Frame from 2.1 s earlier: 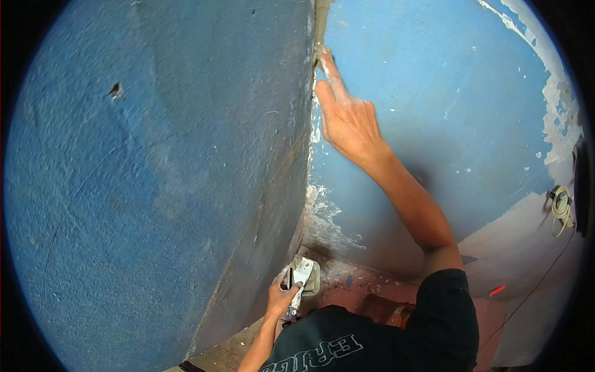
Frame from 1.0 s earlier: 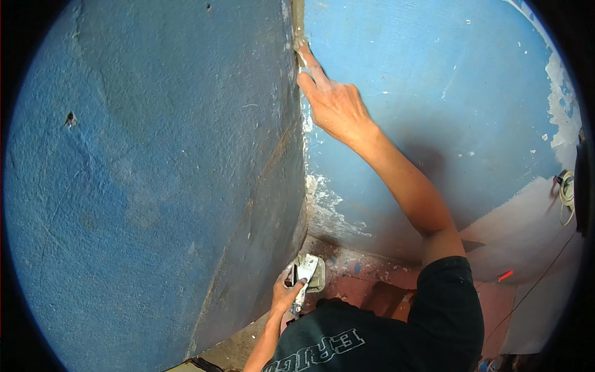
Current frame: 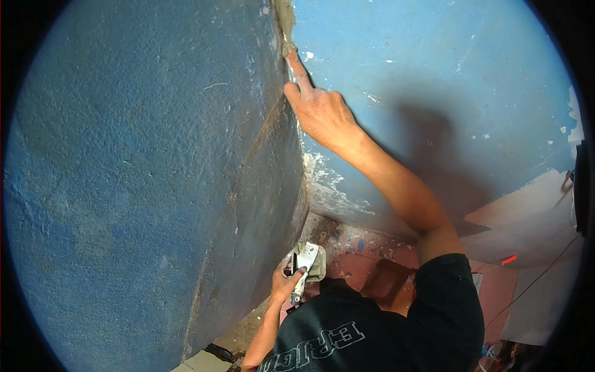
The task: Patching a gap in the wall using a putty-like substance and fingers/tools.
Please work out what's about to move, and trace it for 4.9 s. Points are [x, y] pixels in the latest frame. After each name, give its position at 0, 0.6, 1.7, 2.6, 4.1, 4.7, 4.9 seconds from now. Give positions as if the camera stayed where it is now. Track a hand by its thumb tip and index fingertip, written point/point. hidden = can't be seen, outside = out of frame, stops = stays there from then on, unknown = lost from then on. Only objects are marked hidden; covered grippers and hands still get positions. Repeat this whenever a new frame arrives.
white-stained putty knife: [304, 267] [306, 267] [318, 252] [305, 262] [303, 267] [304, 262] [308, 247]
small square plastic tub of putty: [311, 262] [313, 262] [317, 240] [305, 257] [306, 262] [312, 255] [318, 239]
left hand: [303, 270]/[291, 257] [304, 270]/[293, 255] [321, 253]/[304, 233] [305, 268]/[288, 248] [306, 270]/[292, 254] [303, 263]/[292, 246] [305, 249]/[296, 232]
right hand: [309, 100]/[303, 96] [313, 124]/[305, 108] [331, 241]/[331, 218] [308, 117]/[299, 108] [304, 82]/[301, 55] [354, 173]/[339, 146] [360, 244]/[348, 224]

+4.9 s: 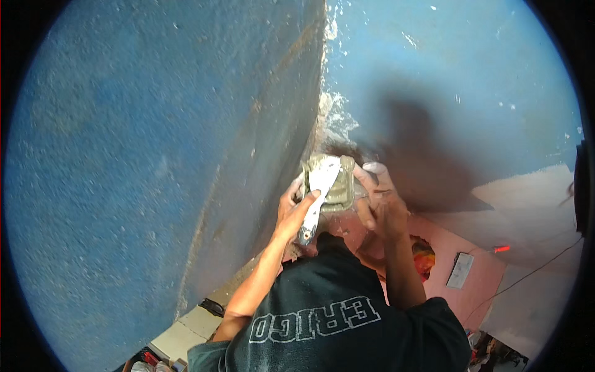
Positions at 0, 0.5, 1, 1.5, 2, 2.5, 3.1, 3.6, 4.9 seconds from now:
white-stained putty knife: [318, 192] [352, 214] [389, 257] [413, 273] [407, 251] [376, 225] [368, 214] [368, 196] [363, 194]
small square plastic tub of putty: [329, 183] [357, 204] [392, 254] [403, 266] stops
left hand: [316, 192]/[306, 174] [354, 217]/[335, 194] [385, 256]/[381, 247] [397, 265]/[396, 258] [407, 266]/[407, 265] [368, 247]/[365, 241] [358, 233]/[356, 225] [361, 220]/[355, 210] [352, 219]/[345, 209]
right hand: [382, 189]/[369, 166] [347, 249]/[377, 228] [381, 276]/[405, 266] [406, 286]/[423, 283] [402, 275]/[427, 263] [455, 245]/[439, 212] [421, 234]/[416, 198] [420, 216]/[430, 177] [396, 214]/[401, 216]

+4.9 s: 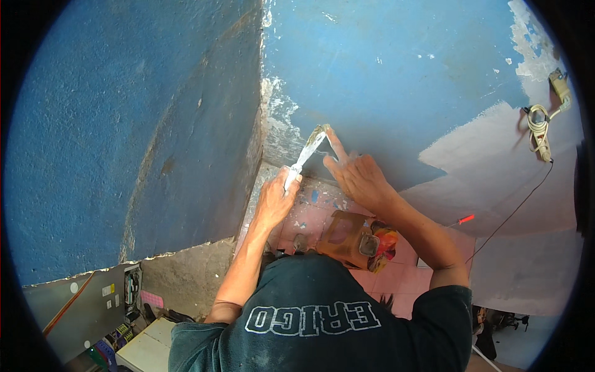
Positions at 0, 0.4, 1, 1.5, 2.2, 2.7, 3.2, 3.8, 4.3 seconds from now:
white-stained putty knife: [305, 155] [302, 158] [298, 165] [308, 163] [294, 157] [285, 163] [264, 161] [245, 201] [251, 209]
left hand: [298, 178]/[291, 173] [293, 181]/[286, 179] [293, 186]/[285, 185] [301, 186]/[298, 184] [297, 184]/[285, 176] [277, 187]/[269, 176] [256, 185]/[249, 175] [246, 215]/[238, 212] [248, 228]/[239, 223]
right hand: [339, 165]/[344, 167] [345, 167]/[347, 166] [343, 187]/[330, 179] [358, 169]/[348, 152] [325, 176]/[328, 149] [298, 174]/[304, 147] [294, 166]/[280, 149] [278, 24]/outside [273, 10]/outside

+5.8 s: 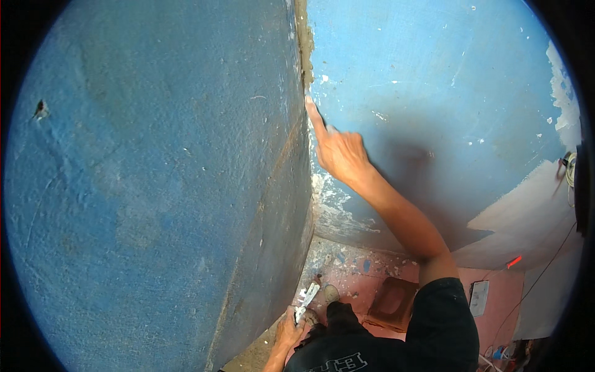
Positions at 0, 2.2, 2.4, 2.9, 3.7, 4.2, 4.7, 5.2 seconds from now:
right hand: [326, 137]/[317, 94] [332, 106]/[313, 61] [326, 7]/outside [317, 94]/[308, 56] [319, 40]/outside [314, 30]/outside [315, 85]/[308, 44] [312, 70]/[304, 37]

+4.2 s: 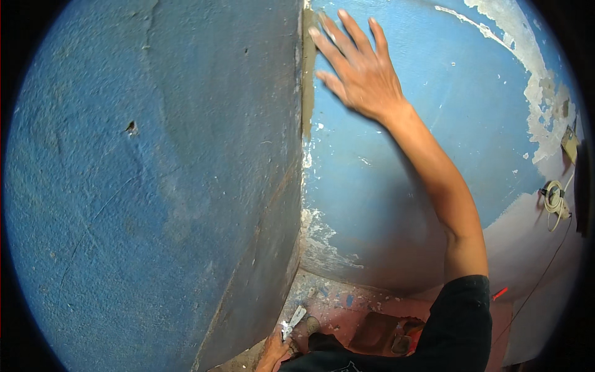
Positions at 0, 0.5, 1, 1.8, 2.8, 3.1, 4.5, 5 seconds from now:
right hand: [315, 83]/[310, 43] [312, 130]/[310, 93] [310, 116]/[307, 86] [315, 135]/[309, 105] [321, 90]/[320, 50] [315, 91]/[308, 52] [304, 139]/[307, 96] [313, 99]/[314, 53]

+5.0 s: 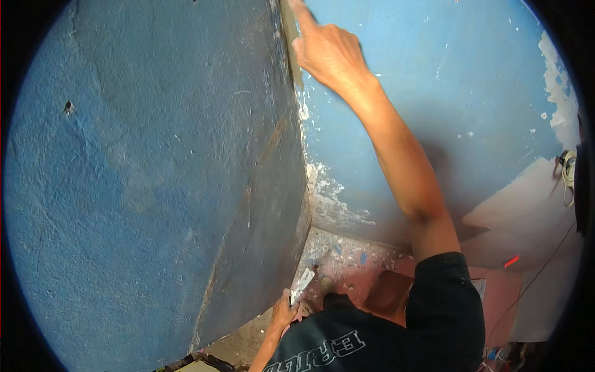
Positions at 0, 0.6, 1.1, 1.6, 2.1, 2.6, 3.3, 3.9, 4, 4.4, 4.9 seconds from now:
white-stained putty knife: [301, 285] [311, 297] [372, 298] [407, 288] [420, 289] [415, 293] [415, 293] hidden hidden hidden hidden
small square plastic tub of putty: hidden [412, 306] [412, 306] [412, 306] [413, 314] [415, 320] [353, 297] [337, 249] [341, 246] [337, 246] [324, 249]
left hand: [298, 302]/[289, 296] [301, 308]/[296, 301] [357, 309]/[355, 309] [395, 294]/[392, 295] [408, 297]/[405, 294] [394, 299]/[394, 301] [332, 278]/[351, 279] [308, 245]/[328, 235] [314, 243]/[331, 234] [313, 244]/[330, 238] [299, 248]/[320, 238]
right hand: [303, 46]/outside [369, 291]/[376, 273] [409, 330]/[414, 331] [415, 319]/[424, 316] [414, 328]/[426, 321] [416, 334]/[429, 323] [384, 291]/[392, 269] [350, 264]/[341, 238] [348, 260]/[336, 233] [345, 257]/[332, 242] [348, 225]/[332, 214]

